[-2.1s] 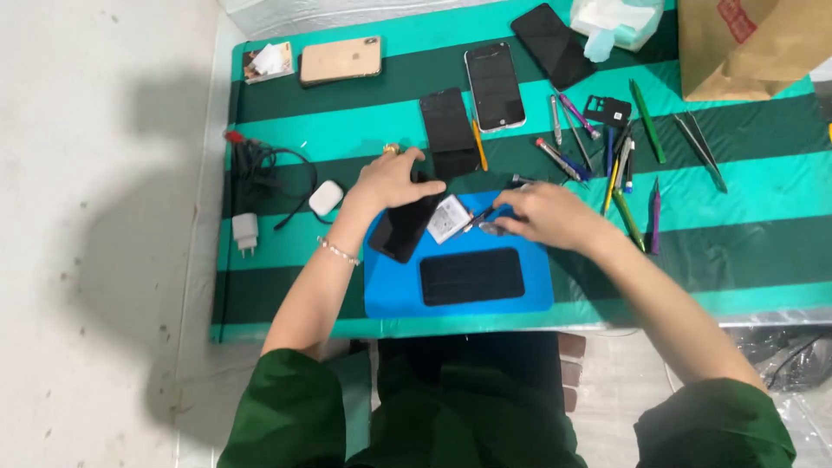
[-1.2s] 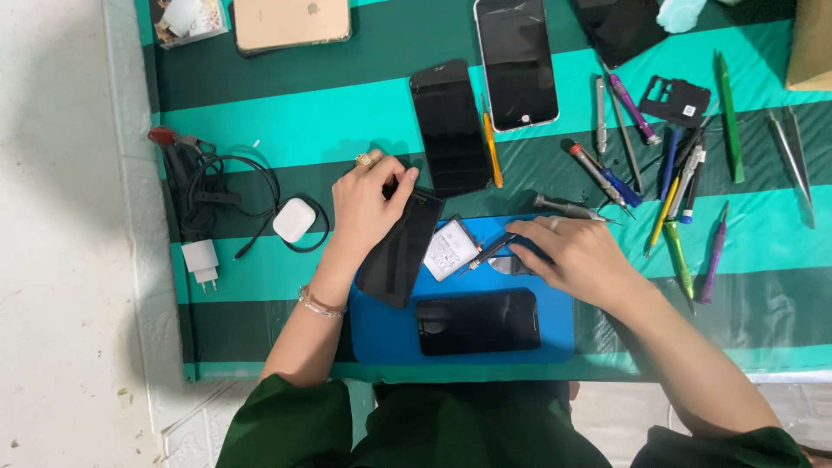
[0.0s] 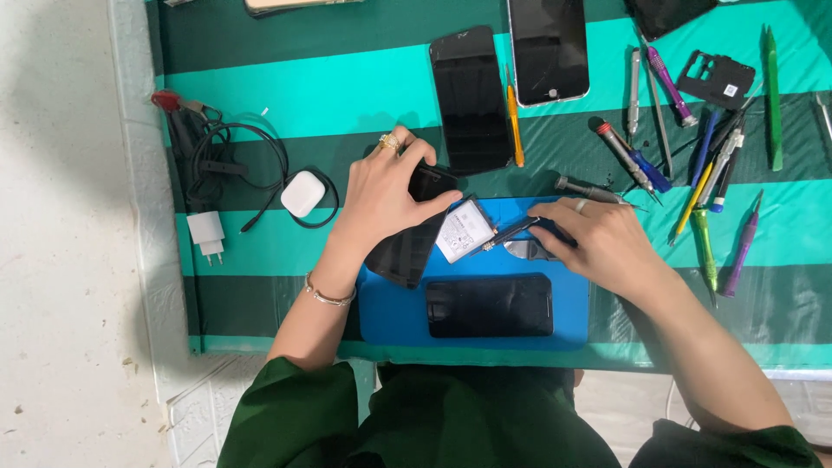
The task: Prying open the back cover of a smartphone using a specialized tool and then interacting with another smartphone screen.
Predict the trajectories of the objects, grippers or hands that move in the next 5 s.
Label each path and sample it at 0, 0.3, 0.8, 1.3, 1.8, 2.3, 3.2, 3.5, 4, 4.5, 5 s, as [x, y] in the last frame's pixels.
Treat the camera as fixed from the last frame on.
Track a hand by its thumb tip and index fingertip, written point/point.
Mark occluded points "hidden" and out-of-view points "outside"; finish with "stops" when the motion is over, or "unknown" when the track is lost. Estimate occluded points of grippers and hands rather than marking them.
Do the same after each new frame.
gray Nexus phone with black camera bar: [413, 230] [413, 235] [413, 234] [412, 234] [407, 236] [407, 233] [373, 221] [398, 223] [399, 215] stops
thin black phone cover strip: [556, 234] [556, 234] [556, 234] [556, 234] [556, 234] [556, 234] [573, 225] [591, 223] [557, 219] [534, 232] [523, 231]
left hand: [456, 194]/[427, 164] [451, 195]/[425, 170] [443, 174]/[423, 170] [447, 178]/[424, 170] [444, 191]/[422, 173] [442, 195]/[420, 167] [400, 162]/[407, 156] [419, 167]/[416, 160] [500, 232]/[499, 196] [515, 234]/[524, 227] [502, 232]/[509, 222]
right hand: [538, 225]/[531, 214] [537, 227]/[532, 215] [538, 226]/[533, 214] [540, 226]/[532, 210] [543, 226]/[534, 215] [541, 219]/[537, 212] [597, 194]/[591, 201] [625, 188]/[610, 192] [576, 213]/[568, 201] [571, 228]/[562, 226] [560, 228]/[553, 219]

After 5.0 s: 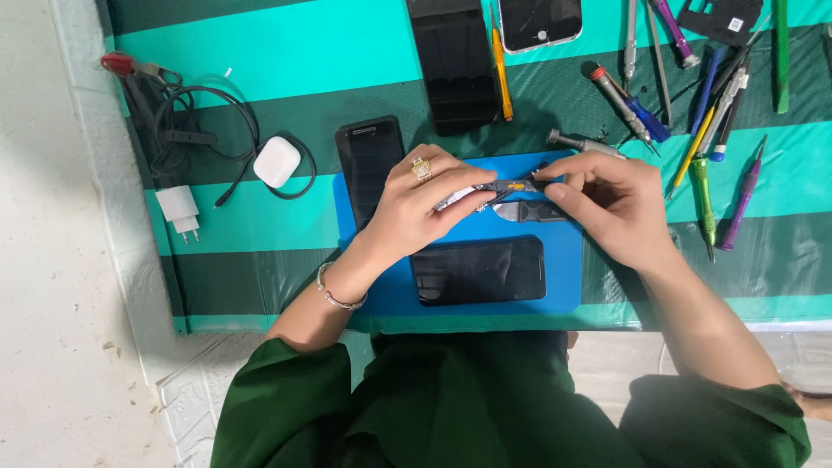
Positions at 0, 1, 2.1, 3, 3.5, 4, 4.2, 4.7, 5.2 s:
gray Nexus phone with white sticker: [478, 270] [478, 270] [478, 270] [478, 270] [484, 272] [406, 175] [420, 157] [480, 188] [489, 210]
thin black phone cover strip: [510, 186] [491, 194] [491, 198] [537, 155] [535, 151] [568, 150] [547, 185] [583, 186] [633, 180]
left hand: [489, 189]/[495, 177] [493, 202]/[500, 184] [491, 210]/[498, 186] [376, 112]/[376, 114] [478, 308]/[497, 262] [352, 193]/[432, 157] [373, 181]/[445, 144] [460, 229]/[470, 164] [472, 252]/[484, 179]
right hand: [551, 184]/[544, 173] [534, 193]/[530, 182] [536, 201]/[511, 206] [566, 155]/[558, 151] [568, 153]/[556, 146] [595, 149]/[591, 143] [575, 193]/[573, 180] [620, 174]/[610, 170] [637, 158]/[652, 134]

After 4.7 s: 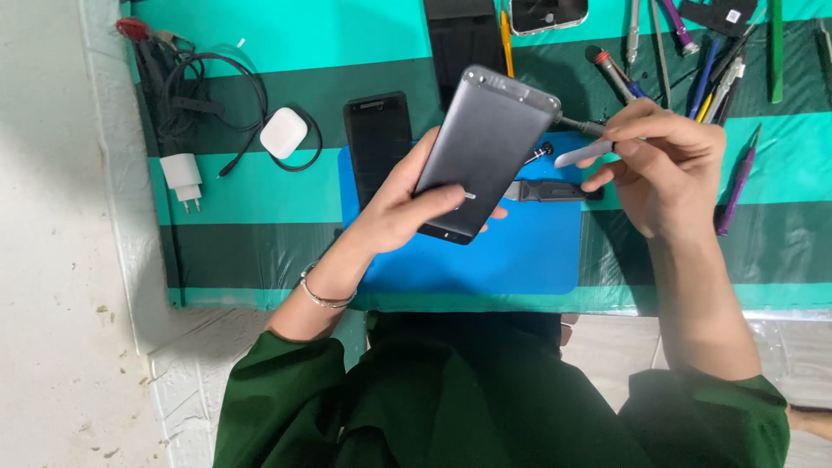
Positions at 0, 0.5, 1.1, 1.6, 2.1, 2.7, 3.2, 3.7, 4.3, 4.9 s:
gray Nexus phone with white sticker: [484, 153] [492, 174] [521, 197] [522, 197] [507, 178] [505, 177] [506, 178] [513, 176] [529, 175] [487, 194]
thin black phone cover strip: [584, 153] [631, 148] [597, 171] [575, 171] [561, 158] [571, 168] [574, 157] [609, 148] [639, 150] [500, 136]
left hand: [463, 190]/[475, 130] [474, 212]/[489, 143] [498, 229]/[519, 187] [504, 228]/[522, 192] [493, 210]/[505, 175] [490, 205]/[496, 169] [490, 205]/[501, 168] [492, 203]/[506, 150] [505, 164]/[542, 131] [476, 150]/[519, 139]
right hand: [619, 144]/[610, 139] [636, 128]/[651, 105] [599, 162]/[612, 157] [580, 177]/[586, 166] [586, 156]/[595, 161] [601, 174]/[627, 167] [605, 161]/[630, 151] [645, 134]/[647, 126] [664, 118]/[662, 123] [513, 159]/[507, 146]

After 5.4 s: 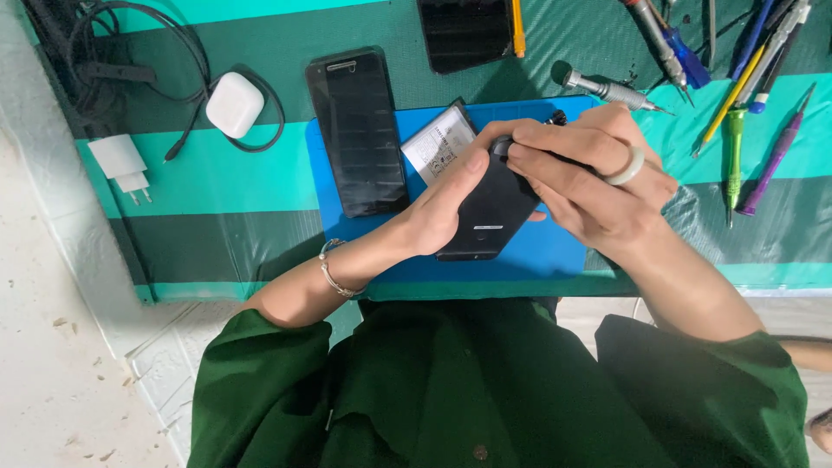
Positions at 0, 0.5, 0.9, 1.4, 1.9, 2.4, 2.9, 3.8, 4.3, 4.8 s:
gray Nexus phone with white sticker: [494, 202] [492, 203] [495, 199] [495, 187] [487, 183] [520, 189] [516, 196] [509, 193] [538, 190] [520, 189]
thin black phone cover strip: [507, 146] [529, 151] [522, 144] [504, 149] [491, 142] [493, 143] [480, 156] [466, 148] [493, 133] [481, 141]
left hand: [482, 156]/[542, 136] [484, 158]/[540, 127] [473, 144]/[524, 135] [452, 158]/[502, 136] [464, 150]/[488, 127] [492, 160]/[507, 138] [503, 164]/[494, 164] [499, 147]/[491, 155] [471, 173]/[513, 114] [496, 165]/[516, 123]
right hand: [522, 168]/[512, 151] [523, 168]/[508, 149] [499, 193]/[489, 152] [541, 150]/[516, 152] [522, 173]/[507, 111] [526, 194]/[536, 205] [514, 203]/[526, 202] [509, 189]/[519, 197] [534, 182]/[555, 202] [526, 179]/[534, 191]

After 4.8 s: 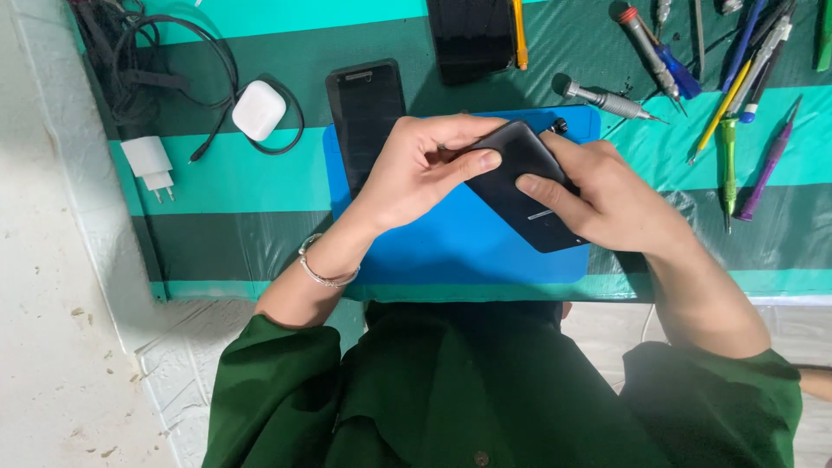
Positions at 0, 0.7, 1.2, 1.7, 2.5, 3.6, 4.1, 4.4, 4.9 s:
gray Nexus phone with black camera bar: [367, 120] [367, 120] [367, 120] [367, 120] [367, 120] [364, 145] [369, 121] [379, 133] [368, 138]
gray Nexus phone with white sticker: [523, 185] [511, 176] [500, 198] [515, 203] [433, 26] [494, 67] stops
thin black phone cover strip: [486, 138] [477, 130] [492, 155] [507, 143] hidden hidden hidden hidden hidden
black precision screwdriver: [551, 129] [551, 129] [551, 129] [551, 129] [551, 129] [524, 155] [559, 178] [501, 197] [534, 132]
left hand: [499, 157]/[518, 118] [505, 141]/[507, 128] [507, 163]/[516, 140] [496, 158]/[517, 144] [355, 21]/outside [379, 116]/[372, 57] [303, 48]/[411, 37] [325, 72]/[418, 88] [315, 79]/[404, 87]
right hand: [528, 175]/[535, 186] [514, 172]/[525, 185] [510, 175]/[515, 188] [548, 139]/[560, 178] [584, 101]/[574, 99] [552, 155]/[542, 133] [547, 187]/[535, 167] [497, 207]/[488, 185] [544, 140]/[549, 107]

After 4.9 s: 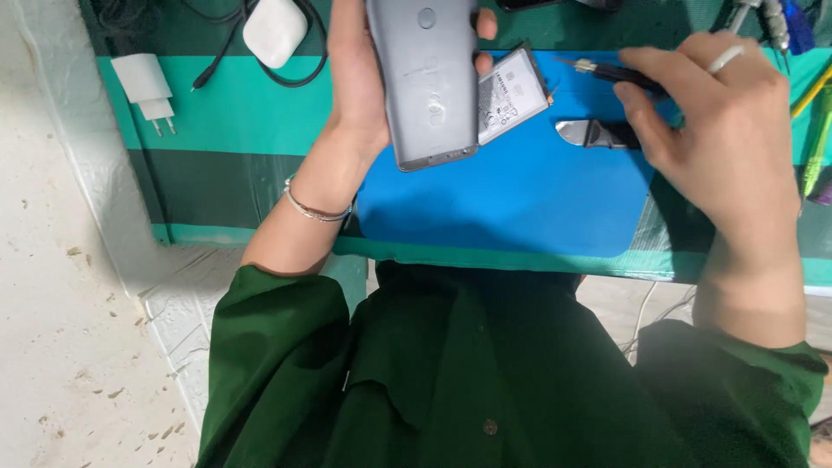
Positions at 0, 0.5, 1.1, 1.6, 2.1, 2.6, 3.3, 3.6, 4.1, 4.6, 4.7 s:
gray Nexus phone with black camera bar: [426, 68] [442, 63] [498, 121] [511, 133] [506, 131] [518, 137] [525, 131] [526, 131] [533, 129] [543, 137] [542, 140]
black-handled metal pry blade: [606, 134] [614, 138] [651, 117] [606, 112] [639, 117] [622, 123] [633, 110] [634, 126] [635, 127] [637, 134] [648, 135]
left hand: outside/[472, 3] outside [463, 37]/[585, 26] [496, 88]/[602, 63] [493, 72]/[594, 35] [556, 168]/[577, 15] [545, 115]/[589, 42] [549, 123]/[592, 48] [554, 128]/[602, 47] [577, 166]/[614, 53] [569, 154]/[610, 58]
right hand: [621, 90]/[635, 48] [610, 160]/[630, 112] [591, 163]/[635, 56] [624, 116]/[603, 88] [644, 149]/[631, 78] [620, 130]/[613, 88] [628, 121]/[613, 81] [622, 127]/[618, 90] [621, 132]/[618, 89] [622, 138]/[620, 92] [634, 137]/[625, 99]

